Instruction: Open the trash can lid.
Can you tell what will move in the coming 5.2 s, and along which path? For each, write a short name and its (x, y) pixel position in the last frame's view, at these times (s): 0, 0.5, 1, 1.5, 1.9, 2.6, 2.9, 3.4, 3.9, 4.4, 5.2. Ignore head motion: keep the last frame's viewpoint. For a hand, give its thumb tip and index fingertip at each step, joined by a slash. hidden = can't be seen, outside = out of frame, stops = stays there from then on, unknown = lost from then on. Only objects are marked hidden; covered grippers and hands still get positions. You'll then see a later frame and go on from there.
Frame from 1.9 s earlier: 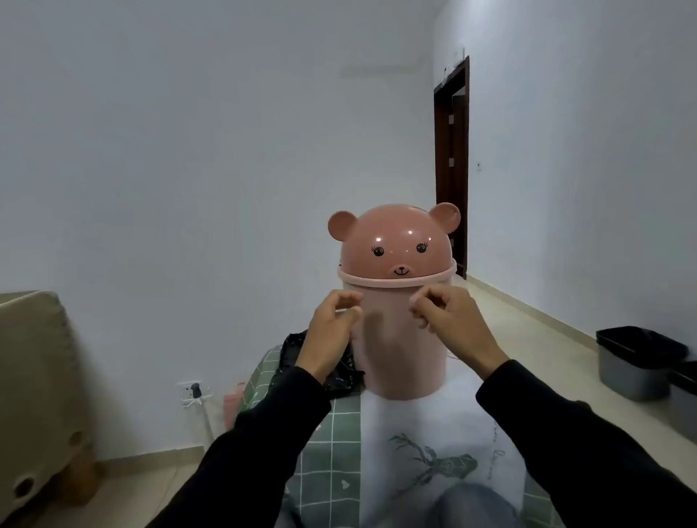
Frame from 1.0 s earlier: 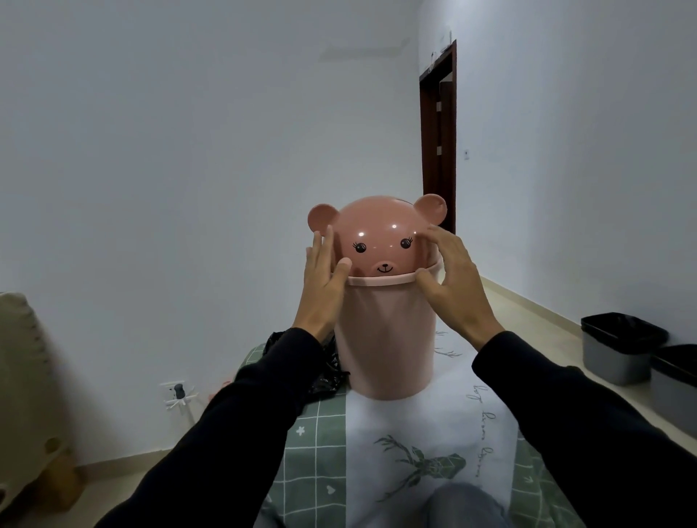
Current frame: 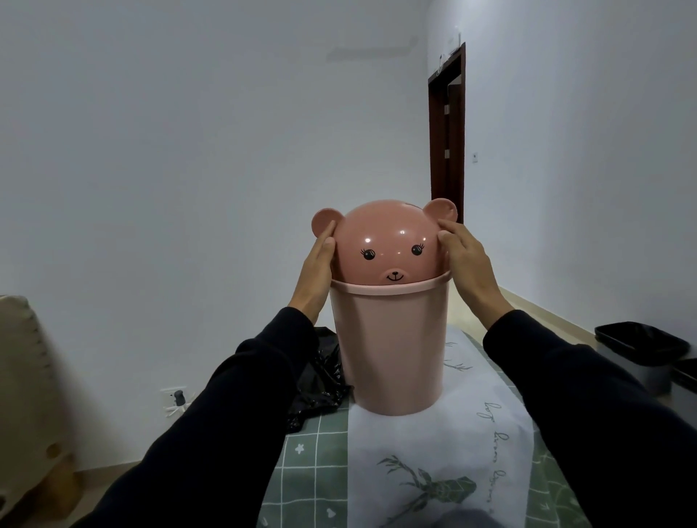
left hand: (331, 237)/(334, 221) (328, 242)/(330, 227) (327, 247)/(333, 233) (328, 261)/(349, 264) (330, 268)/(352, 252) (326, 267)/(345, 254) (326, 268)/(345, 255) (327, 271)/(339, 249) (388, 298)/(379, 296) (380, 300)/(374, 296) (378, 302)/(369, 291)
right hand: (443, 234)/(433, 221) (444, 235)/(426, 234) (446, 235)/(432, 251) (450, 246)/(431, 262) (450, 252)/(433, 240) (449, 253)/(435, 245) (449, 253)/(428, 260) (449, 251)/(449, 232) (387, 276)/(391, 286) (385, 297)/(388, 293) (381, 293)/(390, 295)

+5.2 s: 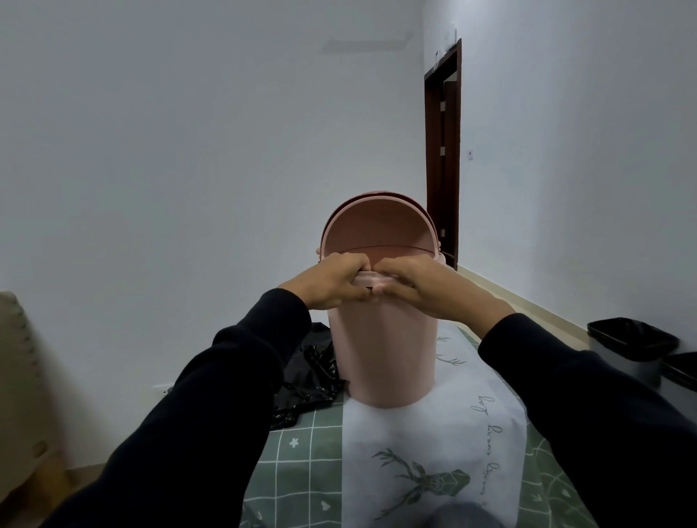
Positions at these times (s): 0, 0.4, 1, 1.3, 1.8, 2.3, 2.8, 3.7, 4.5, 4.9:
left hand: (373, 295)/(363, 284) (377, 300)/(363, 285) (378, 300)/(362, 284) (384, 299)/(371, 284) (382, 300)/(370, 281) (382, 301)/(369, 281) (382, 300)/(370, 279) (392, 286)/(382, 279) (370, 275)/(383, 269) (345, 243)/(320, 236)
right hand: (375, 286)/(385, 288) (375, 284)/(387, 287) (375, 283)/(391, 282) (381, 293)/(395, 283) (378, 297)/(399, 280) (378, 296)/(398, 281) (390, 284)/(404, 279) (390, 284)/(412, 276) (389, 277)/(395, 276) (386, 276)/(400, 273)

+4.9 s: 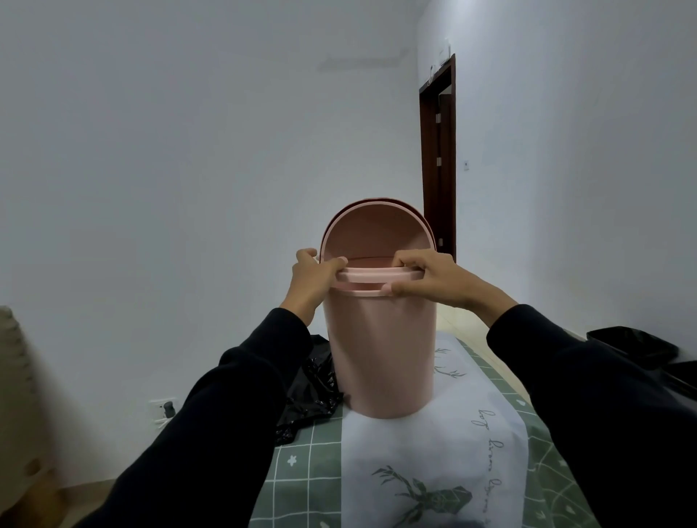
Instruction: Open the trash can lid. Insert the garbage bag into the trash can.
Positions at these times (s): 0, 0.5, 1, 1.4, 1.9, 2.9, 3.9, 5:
pink bear-shaped trash can lid: (377, 240) (375, 245) (377, 244) (377, 238) (368, 233) (302, 237) (250, 258) (237, 308)
left hand: (343, 257)/(318, 250) (341, 270)/(314, 257) (342, 267)/(316, 259) (339, 260)/(316, 252) (332, 258)/(306, 250) (256, 278)/(258, 262) (201, 307)/(198, 289) (197, 360)/(198, 342)
right hand: (383, 290)/(397, 287) (386, 295)/(397, 287) (391, 294)/(398, 290) (392, 290)/(396, 285) (385, 291)/(389, 284) (322, 303)/(325, 288) (272, 331)/(275, 312) (277, 355)/(269, 329)

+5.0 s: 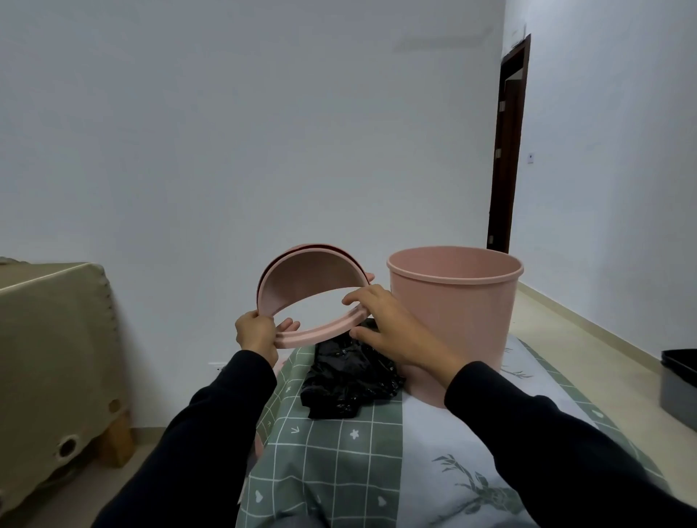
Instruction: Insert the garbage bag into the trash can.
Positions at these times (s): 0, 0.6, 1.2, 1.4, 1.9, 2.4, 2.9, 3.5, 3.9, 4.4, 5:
pink bear-shaped trash can lid: (311, 283) (304, 299) (298, 306) (296, 307) (296, 309) (302, 304) (299, 314) (304, 327) (303, 339) (305, 350) (334, 405)
black plastic garbage bag: (348, 372) (348, 372) (344, 365) (346, 365) (347, 363) (340, 381) (349, 355) (360, 340) (360, 324) (358, 321) (355, 316)
left hand: (270, 328)/(270, 312) (265, 353)/(264, 338) (260, 358)/(262, 343) (257, 360)/(259, 345) (255, 363)/(256, 346) (261, 360)/(260, 345) (263, 358)/(267, 343) (274, 365)/(279, 353) (277, 373)/(282, 362) (290, 373)/(288, 370) (301, 366)/(295, 372)
right hand: (351, 332)/(343, 306) (366, 343)/(377, 346) (334, 413)/(341, 368) (335, 425)/(336, 376) (363, 386)/(365, 394) (365, 340)/(356, 354) (377, 294)/(378, 309) (394, 271)/(387, 284) (410, 259)/(402, 272) (414, 262)/(404, 272) (418, 262)/(410, 272)

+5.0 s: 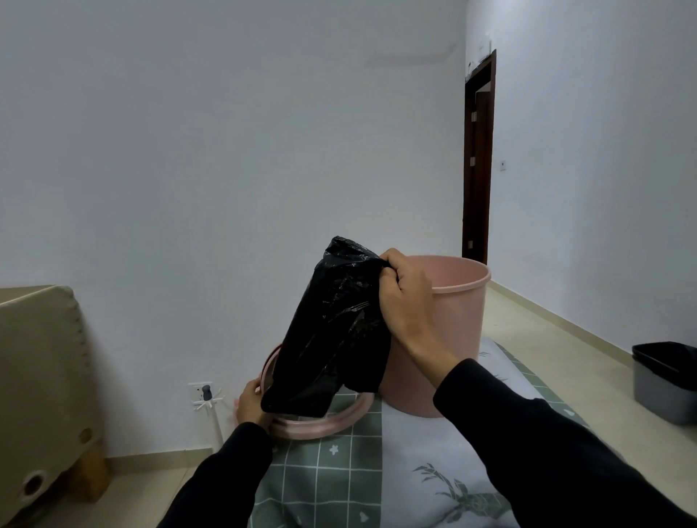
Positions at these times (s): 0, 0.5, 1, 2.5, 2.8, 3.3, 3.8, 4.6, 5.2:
pink bear-shaped trash can lid: (307, 422) (317, 396) (367, 386) stops
black plastic garbage bag: (333, 329) (336, 301) (350, 267) (408, 214) (412, 215) (413, 225) (413, 216) (411, 220) (410, 204)
left hand: (279, 382)/(274, 389) (272, 404)/(271, 401) (274, 334)/(270, 331) (361, 233)/(315, 199) (357, 230)/(358, 222) (342, 226)/(349, 229) (333, 222)/(340, 223) (329, 225)/(340, 223) (326, 228)/(288, 207)
right hand: (388, 274)/(380, 284) (401, 266)/(392, 274) (420, 252)/(409, 244) (477, 223)/(480, 215) (472, 217)/(475, 213) (469, 226)/(479, 207) (473, 241)/(502, 212) (412, 265)/(416, 247) (417, 221)/(438, 249)

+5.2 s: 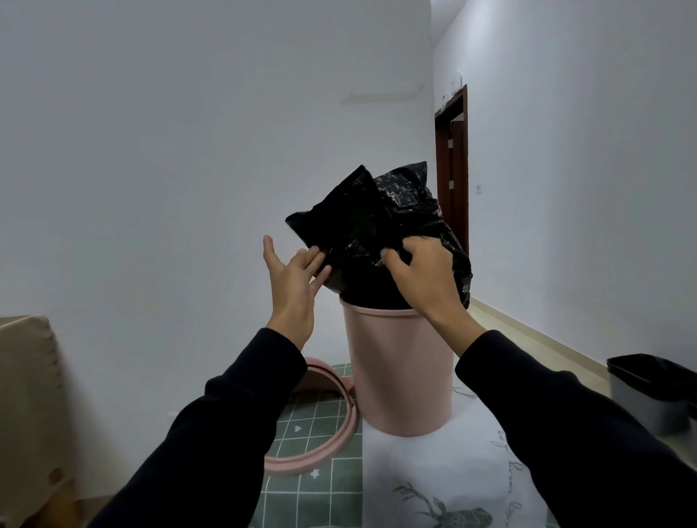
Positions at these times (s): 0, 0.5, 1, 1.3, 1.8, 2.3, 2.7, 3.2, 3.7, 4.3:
black plastic garbage bag: (379, 234) (386, 228) (387, 226) (380, 226) (379, 225) (364, 236) (355, 234) (350, 238) (348, 235) (351, 221)
left hand: (303, 257)/(268, 237) (333, 273)/(343, 257) (366, 297)/(346, 235) (378, 290)/(345, 226) (347, 266)/(366, 267) (328, 249)/(344, 249) (321, 249)/(336, 243) (310, 263)/(322, 248) (318, 255)/(328, 243) (339, 261)/(351, 251)
right hand: (387, 249)/(405, 274) (399, 223)/(411, 252) (404, 205)/(394, 225) (394, 203)/(387, 224) (384, 202)/(369, 213) (399, 200)/(390, 188) (388, 218)/(396, 206) (380, 287)/(364, 244) (363, 275)/(359, 255) (379, 226)/(372, 226)

